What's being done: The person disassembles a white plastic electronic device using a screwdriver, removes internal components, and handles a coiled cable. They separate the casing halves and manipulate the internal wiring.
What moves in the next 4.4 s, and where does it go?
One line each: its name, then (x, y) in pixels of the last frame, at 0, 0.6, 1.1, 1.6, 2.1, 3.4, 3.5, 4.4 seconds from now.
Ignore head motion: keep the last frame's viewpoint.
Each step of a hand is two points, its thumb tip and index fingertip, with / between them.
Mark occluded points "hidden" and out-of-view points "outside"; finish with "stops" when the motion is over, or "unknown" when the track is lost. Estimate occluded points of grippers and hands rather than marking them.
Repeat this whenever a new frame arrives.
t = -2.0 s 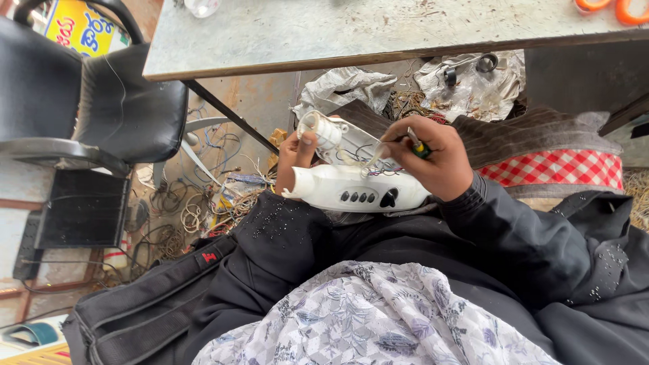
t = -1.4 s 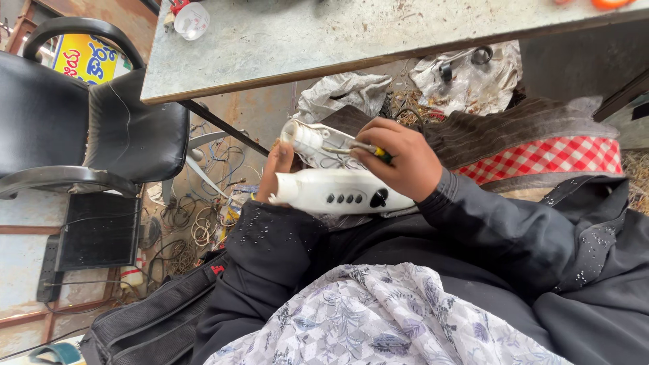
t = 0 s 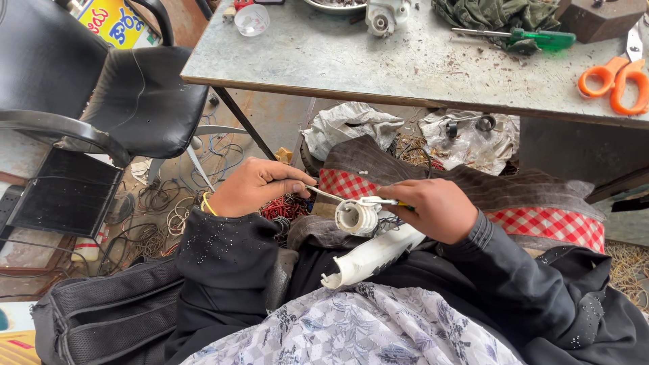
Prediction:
white plastic fan casing: (373, 243) (355, 240) (355, 223) (362, 225) stops
small green screwdriver: (400, 204) (358, 195) (353, 189) (418, 112) (479, 72) (474, 84) stops
white power cable: (322, 192) (149, 199) (145, 233) (198, 179) (198, 219) (349, 172) (345, 169) (366, 141)
left hand: (297, 186)/(309, 180) (20, 178)/(30, 173) (24, 185)/(18, 180) (241, 173)/(242, 164) (266, 200)/(267, 192) (318, 193)/(324, 176) (294, 181)/(296, 166) (293, 168)/(293, 153)
right hand: (394, 210)/(378, 191) (353, 204)/(346, 190) (350, 198)/(350, 190) (410, 126)/(420, 108) (480, 75)/(474, 64) (460, 105)/(448, 99) (419, 139)/(407, 139) (463, 113)/(458, 103)

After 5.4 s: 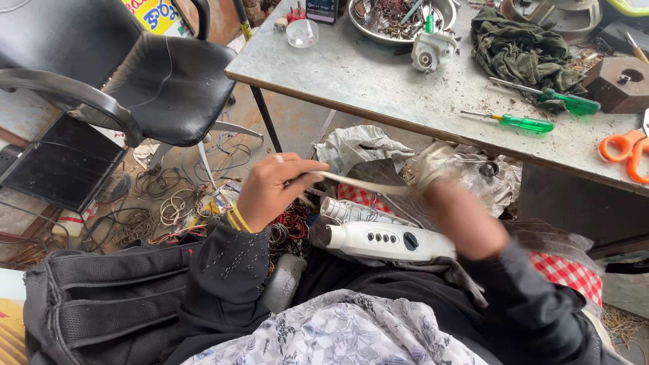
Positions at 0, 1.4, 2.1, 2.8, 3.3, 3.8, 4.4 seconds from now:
white power cable: (416, 185) (559, 174) (472, 217) (436, 227) (567, 179) (417, 232) (524, 187)
left hand: (320, 178)/(324, 167) (373, 223)/(401, 210) (360, 203)/(372, 199) (348, 180)/(359, 175) (388, 228)/(402, 216) (359, 205)/(368, 193) (388, 226)/(412, 217)
right hand: (430, 199)/(413, 179) (542, 225)/(517, 214) (465, 246)/(438, 249) (444, 253)/(441, 248) (542, 207)/(517, 178) (425, 249)/(412, 239) (525, 218)/(526, 183)

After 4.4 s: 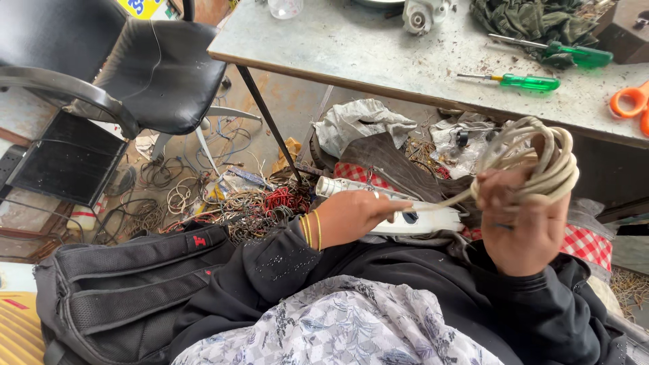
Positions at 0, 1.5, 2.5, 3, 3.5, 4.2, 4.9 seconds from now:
white power cable: (529, 162) (396, 204) (377, 180) (404, 200) (401, 197) (405, 229) (414, 200)
left hand: (388, 212)/(412, 202) (395, 201)/(392, 191) (352, 157)/(364, 175) (414, 221)/(396, 189) (412, 226)/(394, 187) (399, 234)/(407, 218) (399, 199)/(401, 183)
right hand: (529, 196)/(531, 157) (421, 210)/(420, 188) (419, 234)/(413, 213) (422, 209)/(436, 195) (422, 213)/(429, 194) (444, 211)/(424, 196) (513, 174)/(498, 177)

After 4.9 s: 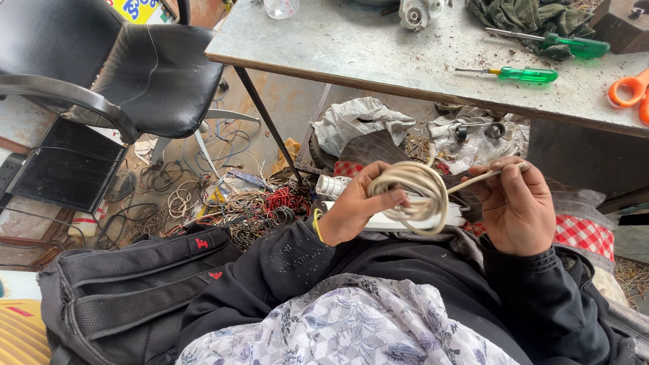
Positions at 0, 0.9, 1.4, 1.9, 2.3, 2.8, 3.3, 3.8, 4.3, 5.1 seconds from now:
white plastic fan casing: (390, 215) (390, 215) (390, 215) (390, 215) (390, 215) (390, 215) (390, 215) (390, 215) (390, 215) (378, 199)
white power cable: (414, 195) (403, 206) (419, 208) (415, 219) (415, 218) (410, 214) (410, 216) (237, 137) (247, 187) hidden
left hand: (399, 193)/(401, 177) (395, 190)/(405, 171) (394, 196)/(416, 186) (410, 222)/(410, 201) (410, 223)/(415, 194) (399, 221)/(414, 186) (405, 218)/(416, 185) (231, 142)/(222, 125) (236, 187)/(230, 184) (335, 189)/(340, 166)
right hand: (512, 166)/(497, 170) (435, 228)/(429, 218) (430, 211)/(432, 179) (428, 216)/(429, 190) (422, 217)/(424, 193) (415, 220)/(423, 197) (414, 221)/(427, 188) (455, 199)/(465, 155) (446, 202)/(450, 166) (405, 234)/(398, 189)

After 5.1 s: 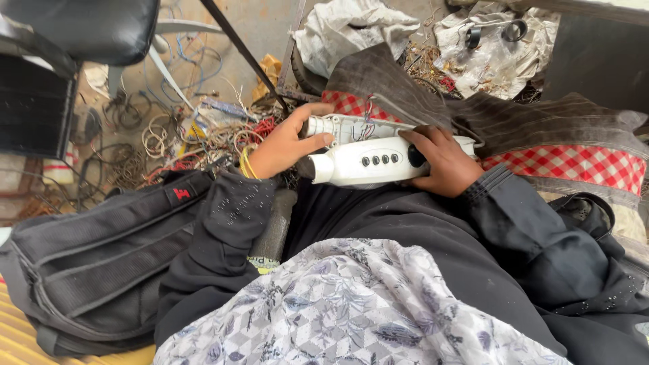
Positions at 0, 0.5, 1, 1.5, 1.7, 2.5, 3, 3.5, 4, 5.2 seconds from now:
white plastic fan casing: (377, 154) (388, 154) (438, 136) (480, 211) (499, 285) (486, 258) (454, 273) (448, 237) (449, 203) (370, 133)
left hand: (327, 140)/(331, 111) (314, 119)/(315, 82) (406, 99)/(372, 50) (444, 156)/(432, 109) (452, 194)/(458, 137) (395, 186)/(390, 148) (436, 253)/(441, 217) (418, 247)/(419, 230) (393, 229)/(387, 214) (297, 125)/(281, 109)
right hand: (411, 183)/(402, 131) (430, 194)/(419, 124) (456, 158)/(469, 90) (437, 201)/(472, 92) (445, 208)/(474, 117) (511, 230)/(545, 181) (449, 267)/(457, 231) (490, 238)/(506, 225) (543, 205)/(560, 198) (423, 191)/(436, 111)

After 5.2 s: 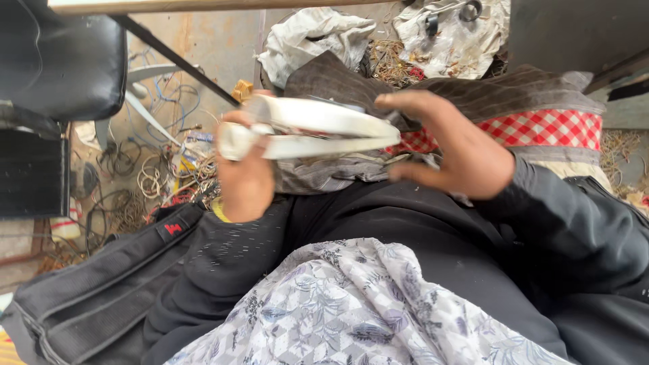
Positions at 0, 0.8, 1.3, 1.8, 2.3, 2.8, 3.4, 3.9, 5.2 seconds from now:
white plastic fan casing: (314, 130) (327, 111) (324, 111) (263, 139) (311, 168) (337, 141) (366, 139) (354, 139) (355, 134)
left hand: (268, 137)/(251, 125) (187, 129)/(202, 131) (169, 131)/(203, 116) (156, 165)/(153, 154) (304, 186)/(288, 155) (322, 131)/(295, 98) (327, 107)/(295, 86) (235, 64)/(223, 61) (261, 137)/(263, 98)
right hand: (398, 182)/(393, 103) (453, 117)/(445, 83) (460, 118)/(450, 85) (437, 133)/(433, 88) (405, 234)/(387, 98) (392, 173)/(381, 156) (433, 134)/(470, 130) (474, 148)/(457, 103) (502, 154)/(496, 113)

